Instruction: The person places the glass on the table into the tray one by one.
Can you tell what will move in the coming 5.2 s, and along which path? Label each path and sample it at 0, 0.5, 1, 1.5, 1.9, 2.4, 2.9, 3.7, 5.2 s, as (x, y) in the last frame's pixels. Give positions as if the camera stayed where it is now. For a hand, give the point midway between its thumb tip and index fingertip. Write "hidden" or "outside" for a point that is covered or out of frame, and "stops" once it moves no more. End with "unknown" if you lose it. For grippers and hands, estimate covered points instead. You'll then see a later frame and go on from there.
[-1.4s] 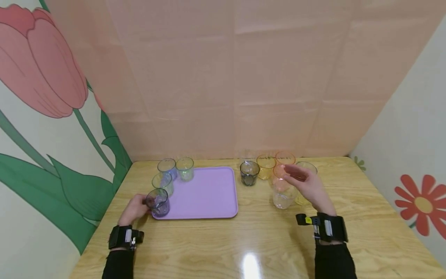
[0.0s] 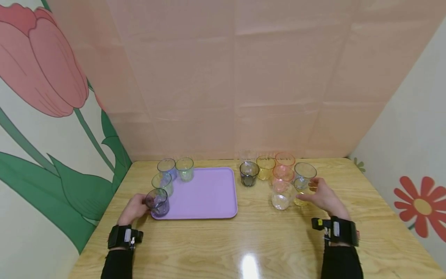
yellow glass: (303, 192) (309, 185) (315, 177) (303, 173) (283, 172) (250, 177) (225, 181) (200, 189) (184, 184)
right hand: (316, 188) (322, 180) (325, 170) (308, 165) (287, 165) (255, 172) (231, 177) (207, 185) (194, 183)

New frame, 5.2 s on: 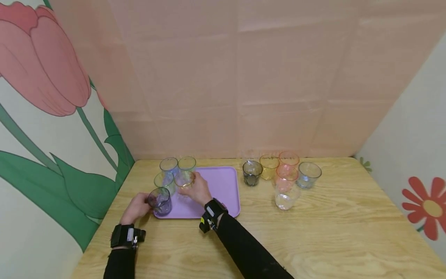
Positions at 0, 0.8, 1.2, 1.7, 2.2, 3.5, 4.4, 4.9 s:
right hand: (196, 182) (201, 187) (210, 189) (234, 187) (270, 172) (298, 191) (297, 194) (295, 190)

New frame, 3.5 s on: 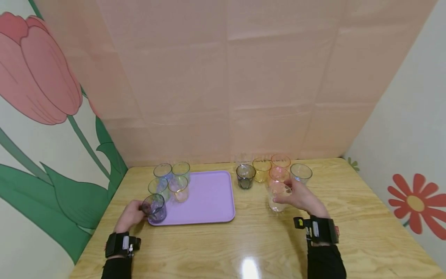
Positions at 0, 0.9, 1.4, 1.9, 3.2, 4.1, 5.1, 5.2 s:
clear glass: (278, 199) (278, 199) (278, 196) (268, 190) (225, 190) (192, 203) (177, 205) (176, 206)
right hand: (290, 192) (290, 194) (288, 191) (279, 185) (232, 187) (198, 202) (186, 205) (186, 205)

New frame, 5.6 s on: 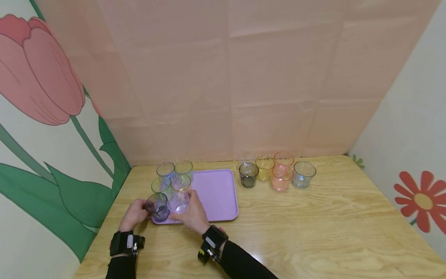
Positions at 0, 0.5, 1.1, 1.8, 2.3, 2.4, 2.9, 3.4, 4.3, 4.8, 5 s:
right hand: (189, 204) (190, 204) (208, 203) (235, 187) (266, 170) (274, 166) (311, 164) (320, 168) (319, 170) (321, 165) (321, 163)

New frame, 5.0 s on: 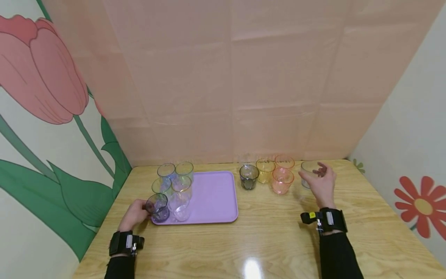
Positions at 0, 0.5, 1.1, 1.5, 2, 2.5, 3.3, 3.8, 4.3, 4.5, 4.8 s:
light blue glass: (310, 174) (309, 169) (284, 167) (253, 174) (223, 185) (215, 184) (205, 175) stops
right hand: (322, 166) (318, 162) (290, 161) (259, 169) (229, 182) (222, 180) (215, 172) (214, 170) (214, 170) (214, 172) (218, 172)

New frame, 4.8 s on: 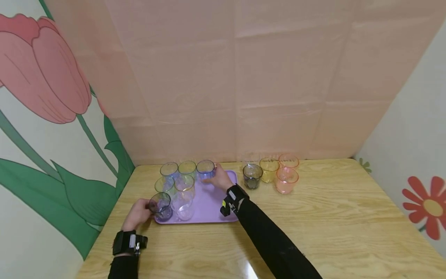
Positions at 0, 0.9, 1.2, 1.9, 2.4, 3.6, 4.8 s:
pink glass: (286, 181) (286, 181) (286, 181) (286, 181) (286, 181) (286, 181) (270, 173)
right hand: (221, 172) (225, 169) (238, 174) (277, 164) (299, 166) (299, 175) (275, 167)

